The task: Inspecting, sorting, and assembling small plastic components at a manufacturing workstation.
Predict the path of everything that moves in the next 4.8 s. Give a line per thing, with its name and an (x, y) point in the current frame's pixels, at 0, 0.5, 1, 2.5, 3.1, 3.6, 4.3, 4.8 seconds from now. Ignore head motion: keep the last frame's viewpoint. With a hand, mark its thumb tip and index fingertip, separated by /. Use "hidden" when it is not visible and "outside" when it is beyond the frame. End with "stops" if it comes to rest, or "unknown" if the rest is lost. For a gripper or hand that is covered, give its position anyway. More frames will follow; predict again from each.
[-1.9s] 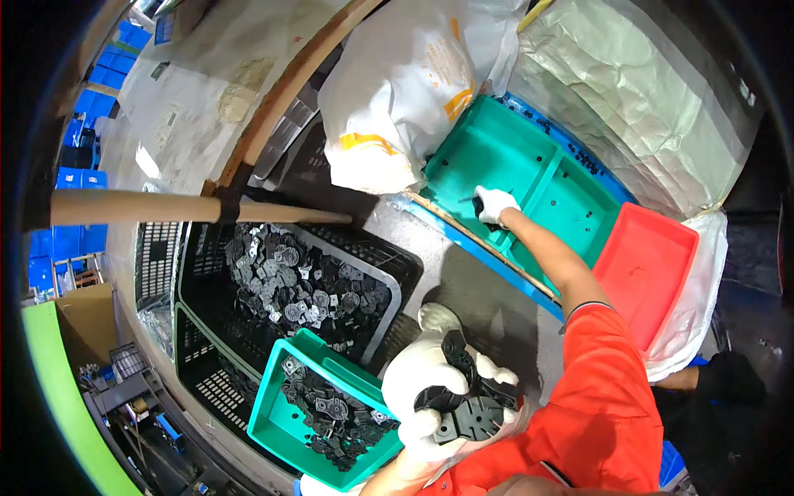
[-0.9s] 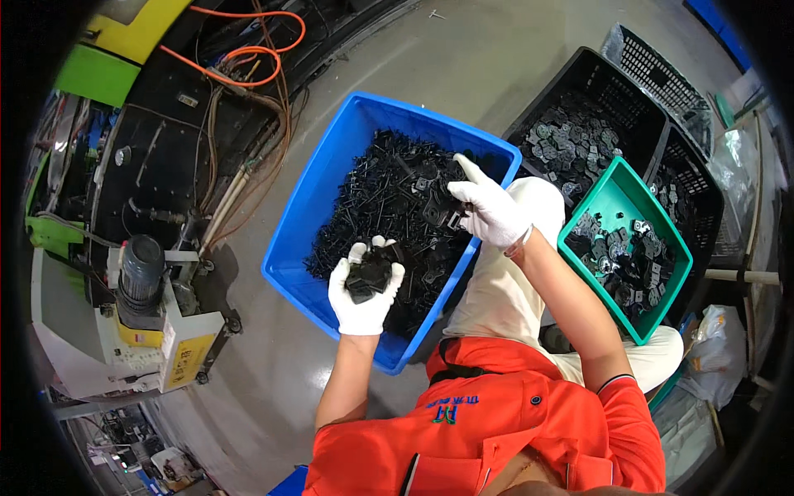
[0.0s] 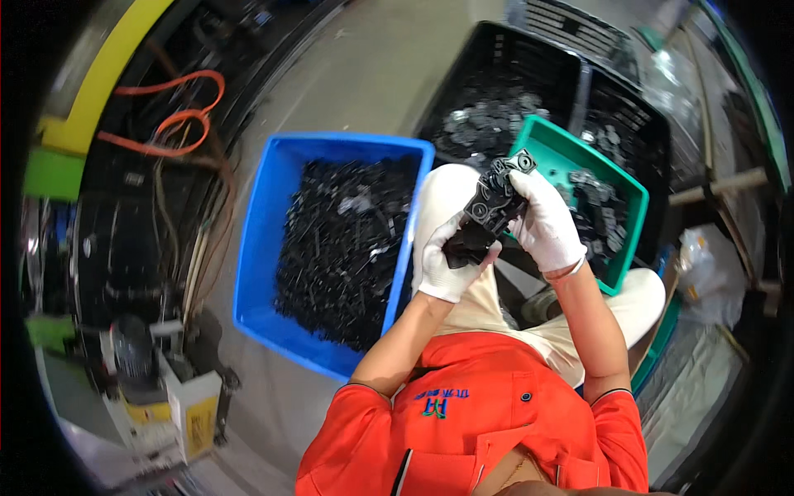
bunch of black plastic parts: (468, 243) (372, 267) (356, 269) (492, 218) (587, 233) (543, 230) (590, 256) (601, 257)
black plastic runner with molded pieces: (500, 190) (364, 233) (355, 216) hidden hidden hidden hidden hidden
round black plastic part with tab: hidden hidden hidden hidden (624, 237) (646, 265) (619, 263) (622, 264)
left hand: (447, 221)/(467, 210) (355, 252)/(366, 244) (342, 263)/(343, 244) (480, 201)/(486, 192) (589, 222)/(602, 213) (545, 219)/(550, 207) (588, 244)/(600, 236) (598, 245)/(614, 236)
right hand: (517, 176)/(503, 167) (348, 213)/(353, 218) (366, 204)/(354, 203) (538, 198)/(506, 177) (625, 241)/(627, 225) (645, 272)/(643, 258) (621, 281)/(630, 261) (619, 284)/(629, 266)

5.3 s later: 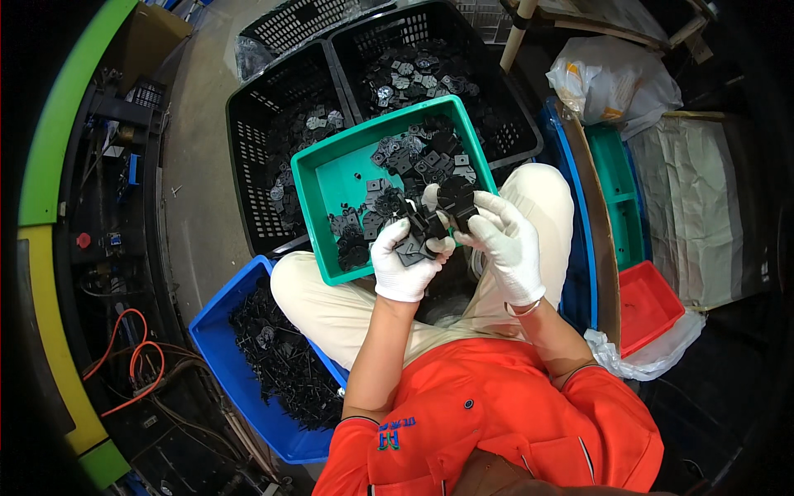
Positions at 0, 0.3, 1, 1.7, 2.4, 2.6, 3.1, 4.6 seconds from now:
bunch of black plastic parts: (418, 231) (414, 234) (361, 249) (262, 265) (264, 265) (265, 255) (365, 220) (416, 214)
round black plastic part with tab: (458, 201) (457, 197) (411, 168) hidden hidden hidden (482, 205) (483, 193)
left hand: (399, 221)/(407, 204) (397, 228)/(403, 208) (348, 248)/(351, 225) (248, 270)/(244, 249) (249, 271)/(247, 260) (253, 259)/(250, 242) (349, 219)/(356, 190) (401, 206)/(420, 180)
right hand: (476, 219)/(474, 195) (473, 219)/(474, 193) (431, 187)/(433, 165) (418, 284)/(427, 285) (403, 293)/(411, 290) (408, 291)/(414, 286) (486, 230)/(462, 218) (481, 219)/(503, 182)

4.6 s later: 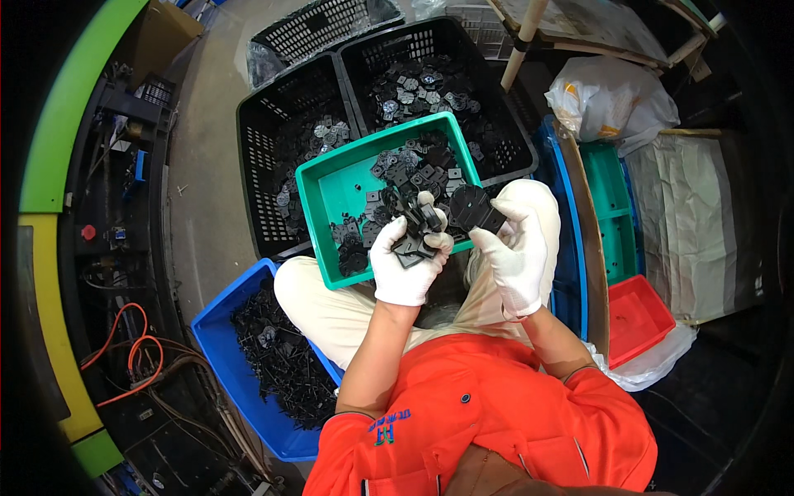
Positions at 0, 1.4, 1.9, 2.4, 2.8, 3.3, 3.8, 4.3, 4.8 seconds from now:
bunch of black plastic parts: (414, 227) (412, 241) (414, 242) (414, 241) (415, 237) (389, 239) (422, 244) (448, 245) (472, 255)
round black plastic part with tab: (475, 210) (419, 204) (423, 201) (418, 199) (424, 187) (307, 104) hidden hidden hidden
left hand: (401, 220)/(419, 196) (425, 225)/(426, 219) (421, 223)/(423, 220) (413, 222)/(421, 215) (414, 225)/(420, 211) (390, 235)/(396, 220) (431, 239)/(432, 224) (447, 212)/(461, 207) (487, 232)/(491, 227)
right hand: (473, 233)/(494, 200) (422, 212)/(404, 189) (428, 208)/(416, 176) (431, 208)/(414, 194) (438, 180)/(421, 181) (338, 101)/(338, 111) (415, 203)/(407, 203) (472, 243)/(474, 220) (509, 258)/(513, 227)

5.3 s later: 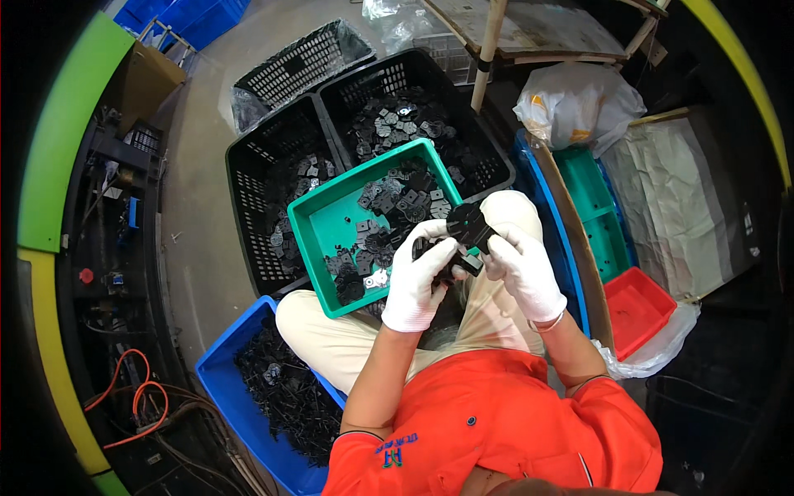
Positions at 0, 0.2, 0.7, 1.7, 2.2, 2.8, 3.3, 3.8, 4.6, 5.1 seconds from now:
bunch of black plastic parts: (442, 260) (443, 261) (454, 261) (418, 263) (371, 256) (563, 208) (586, 198) (563, 221) (548, 213) (504, 202)
round black plastic part with tab: (470, 227) (478, 212) (483, 207) (429, 168) hidden hidden hidden hidden hidden hidden
round black plastic part with tab: hidden hidden hidden hidden hidden (629, 170) (642, 190) (602, 196) (591, 199) (566, 193)
left hand: (448, 243)/(451, 237) (432, 239)/(436, 230) (440, 240)/(446, 234) (405, 240)/(407, 235) (367, 237)/(371, 224) (582, 182)/(582, 157) (620, 197)/(614, 169) (588, 201)/(586, 195) (574, 203)/(580, 172) (522, 183)/(525, 169)
right hand: (491, 239)/(481, 240) (492, 232)/(482, 234) (492, 229)/(482, 227) (443, 174)/(439, 187) (359, 184)/(362, 187) (637, 193)/(624, 195) (642, 212)/(647, 191) (599, 233)/(625, 203) (591, 227)/(604, 206) (580, 216)/(580, 197)

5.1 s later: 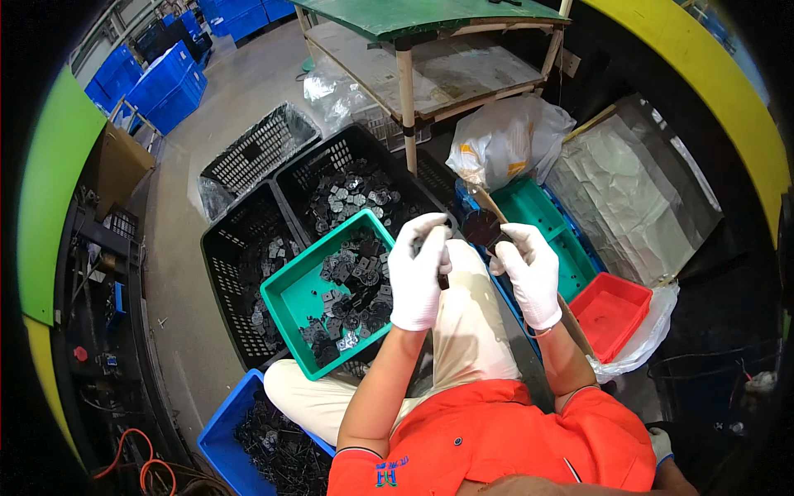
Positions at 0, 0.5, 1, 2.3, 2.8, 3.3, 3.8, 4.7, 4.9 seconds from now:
bunch of black plastic parts: (428, 252) (393, 288) (382, 282) (423, 274) (426, 272) (441, 278) (434, 272) (424, 263) (422, 263)
round black plastic part with tab: (484, 229) (429, 215) hidden hidden hidden hidden hidden hidden hidden
round black plastic part with tab: hidden hidden hidden (460, 273) (455, 286) (445, 288) (458, 259) (460, 247) (456, 248)
left hand: (440, 232)/(441, 219) (365, 261)/(377, 253) (347, 259)/(364, 245) (367, 254)/(423, 232) (373, 255)/(433, 235) (396, 259)/(458, 260) (427, 255)/(465, 231) (391, 254)/(427, 227) (438, 266)/(438, 237)
right hand: (500, 245)/(499, 229) (443, 215)/(437, 218) (412, 261)/(416, 251) (477, 284)/(462, 273) (466, 296)/(452, 284) (454, 301)/(449, 289) (463, 277)/(466, 268) (470, 269)/(481, 241) (467, 268)/(480, 240)

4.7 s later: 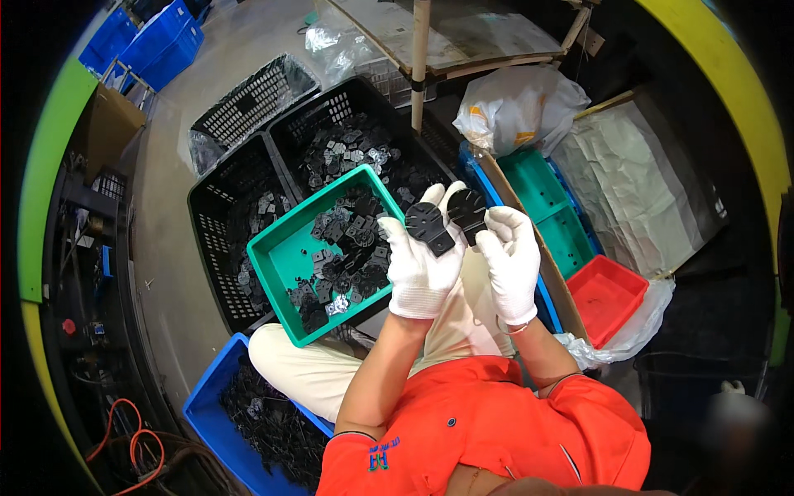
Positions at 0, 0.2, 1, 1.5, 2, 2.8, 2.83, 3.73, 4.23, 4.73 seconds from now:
bunch of black plastic parts: (429, 228) (427, 228) (416, 229) (329, 236) hidden hidden hidden hidden hidden hidden
round black plastic part with tab: (469, 213) (465, 214) (454, 213) (351, 112) hidden hidden hidden hidden hidden hidden
round black plastic part with tab: outside outside outside outside outside outside outside (528, 47) (577, 85) (593, 100)
round black plastic part with tab: outside outside outside outside hidden hidden hidden (535, 36) (581, 79) (616, 102)
left hand: (393, 215)/(435, 188) (444, 232)/(446, 200) (449, 233)/(439, 195) (298, 230)/(328, 205) (225, 243)/(225, 237) outside outside (543, 51)/(542, 39) (595, 94)/(591, 77) (609, 114)/(600, 101)
right hand: (478, 238)/(493, 210) (475, 237)/(490, 208) (464, 233)/(476, 206) (361, 127)/(371, 131) outside outside outside (548, 64)/(561, 44) (597, 87)/(599, 67) (638, 97)/(627, 87)

